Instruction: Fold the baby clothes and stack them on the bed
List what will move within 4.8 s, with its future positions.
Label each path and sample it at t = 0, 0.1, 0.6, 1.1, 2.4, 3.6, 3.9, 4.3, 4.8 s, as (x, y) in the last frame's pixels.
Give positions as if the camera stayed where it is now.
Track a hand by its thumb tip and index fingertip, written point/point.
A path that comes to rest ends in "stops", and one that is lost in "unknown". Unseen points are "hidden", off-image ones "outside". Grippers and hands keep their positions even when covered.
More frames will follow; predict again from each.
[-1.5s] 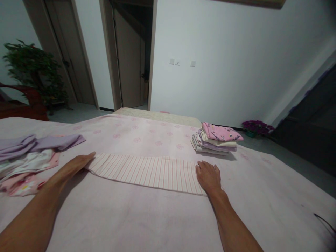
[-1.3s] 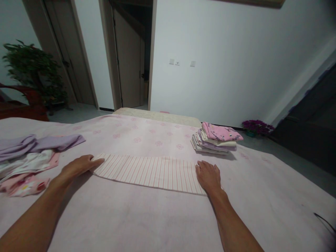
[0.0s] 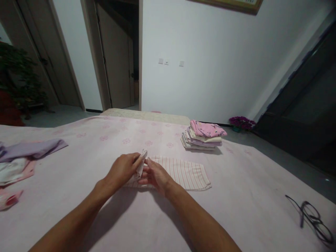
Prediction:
pink striped baby pants: (167, 172) (169, 171) (163, 172) (171, 172) (173, 174) (173, 174) (173, 174) (174, 174) (170, 173)
left hand: (144, 157)/(142, 165) (150, 160)/(150, 167) (141, 159)/(145, 158) (155, 181)/(157, 162) (142, 182)/(154, 174) (146, 187)/(156, 177) (156, 188)/(157, 177) (161, 191)/(165, 175) (163, 178)/(164, 166)
right hand: (147, 157)/(138, 164) (148, 156)/(141, 163) (166, 158)/(163, 161) (181, 159)/(178, 157) unknown

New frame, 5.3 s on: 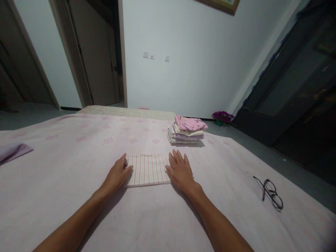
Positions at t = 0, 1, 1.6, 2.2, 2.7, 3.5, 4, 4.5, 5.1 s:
pink striped baby pants: (153, 169) (168, 170) (179, 163) (178, 164) (170, 162) (153, 132) (153, 132) (148, 128) (153, 132)
left hand: (132, 165)/(127, 155) (169, 151)/(169, 151) (177, 171)/(178, 160) (177, 177)/(179, 163) (121, 169)/(124, 160) (115, 170)/(119, 162) stops
right hand: (167, 166)/(169, 155) (164, 154)/(162, 148) (187, 163)/(184, 154) (185, 163)/(188, 163) (177, 153)/(180, 151) (158, 128)/(159, 128) (160, 130)/(159, 129) (156, 128)/(156, 126) (161, 131)/(163, 129)

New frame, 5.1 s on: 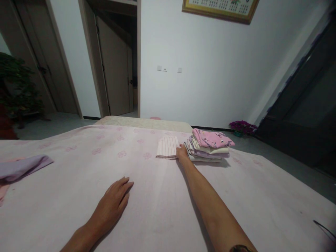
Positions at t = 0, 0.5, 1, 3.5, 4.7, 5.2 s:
purple baby pants: (22, 168) (22, 168) (22, 168) (22, 168) (91, 227) (82, 231)
left hand: (126, 194)/(132, 184) (127, 194)/(132, 184) (126, 194)/(132, 184) (61, 174)/(65, 167) (63, 204)/(78, 177) (30, 177)/(43, 170)
right hand: (176, 146)/(178, 144) (163, 155)/(166, 147) (169, 160)/(169, 151) (165, 187)/(164, 177) (166, 185)/(162, 180) (156, 215)/(150, 200)

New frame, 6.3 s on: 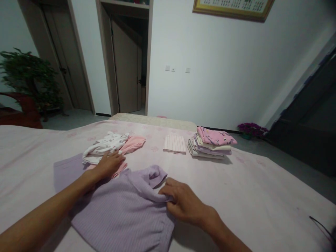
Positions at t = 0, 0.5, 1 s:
purple baby pants: (123, 206) (141, 189) (161, 188)
left hand: (120, 162)/(125, 161) (134, 166)/(135, 168) (141, 174)/(137, 181)
right hand: (175, 206)/(162, 202) (206, 175)/(206, 182) (215, 181)/(204, 173)

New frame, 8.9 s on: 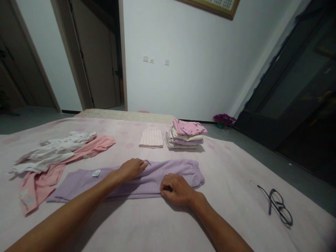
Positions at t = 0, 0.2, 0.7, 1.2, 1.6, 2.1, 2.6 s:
purple baby pants: (138, 184) (137, 183) (139, 181) (138, 182) (135, 179) stops
left hand: (149, 164)/(143, 172) (156, 165)/(149, 173) (160, 163)/(160, 163) (145, 162)/(143, 165) (107, 167)/(101, 169) (83, 169)/(81, 169) (76, 173)/(73, 175)
right hand: (165, 192)/(163, 194) (166, 194)/(163, 196) (165, 195)/(163, 196) (189, 163)/(192, 157) (191, 164)/(193, 163) (190, 164)/(195, 168) (193, 161)/(193, 167)

